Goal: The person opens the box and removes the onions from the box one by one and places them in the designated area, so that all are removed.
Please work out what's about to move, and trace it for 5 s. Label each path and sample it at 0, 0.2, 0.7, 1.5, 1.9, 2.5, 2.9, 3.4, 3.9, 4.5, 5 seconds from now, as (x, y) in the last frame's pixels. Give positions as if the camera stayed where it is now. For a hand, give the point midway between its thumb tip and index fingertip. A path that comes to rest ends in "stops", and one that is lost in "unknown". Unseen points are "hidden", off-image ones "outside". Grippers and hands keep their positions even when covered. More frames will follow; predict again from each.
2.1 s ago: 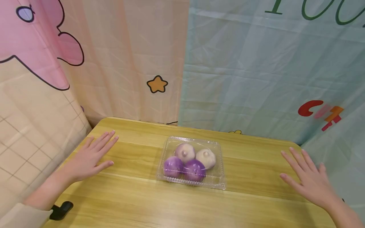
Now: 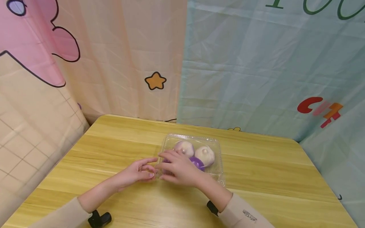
left hand: (152, 167) (153, 168) (154, 168) (155, 166) (154, 167) (156, 169) (156, 168) (154, 168) (155, 172) (178, 191) (202, 192)
right hand: (155, 174) (155, 174) (154, 175) (154, 171) (154, 171) (154, 166) (154, 170) (158, 171) (182, 169) (207, 173) (217, 174)

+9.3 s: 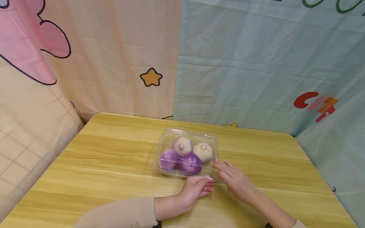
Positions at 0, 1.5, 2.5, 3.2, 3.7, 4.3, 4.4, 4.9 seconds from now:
right hand: (221, 177) (219, 176) (220, 179) (220, 177) (217, 171) (221, 172) (221, 171) (223, 162)

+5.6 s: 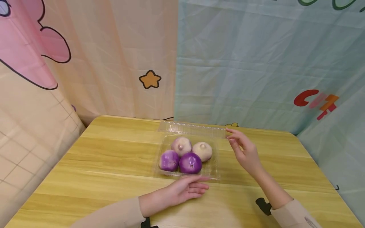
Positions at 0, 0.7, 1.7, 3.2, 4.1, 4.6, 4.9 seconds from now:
clear plastic clamshell box: (189, 151) (190, 146) (190, 142) stops
left hand: (203, 179) (191, 178) (187, 178) (188, 181) (167, 147) (151, 139) (153, 143)
right hand: (228, 140) (225, 122) (215, 118) (215, 126) (221, 137) (213, 145) (208, 147)

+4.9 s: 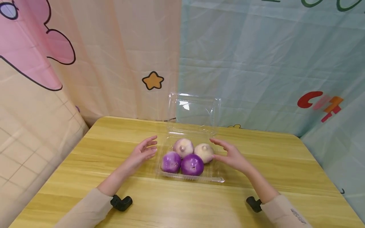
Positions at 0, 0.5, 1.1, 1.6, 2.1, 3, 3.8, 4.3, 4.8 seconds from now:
pale white onion: (204, 153) (204, 153) (204, 153) (204, 153) (204, 153) (205, 149) (210, 143) (217, 142) (225, 142)
right hand: (210, 149) (204, 151) (203, 152) (202, 153) (201, 153) (203, 149) (209, 143) (216, 142) (224, 142)

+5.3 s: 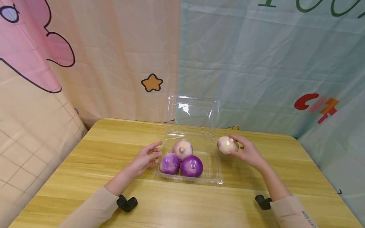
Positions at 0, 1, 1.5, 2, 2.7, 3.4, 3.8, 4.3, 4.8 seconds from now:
right hand: (227, 145) (231, 148) (231, 145) (231, 144) (232, 143) (236, 145) (230, 148) (215, 154) (202, 161)

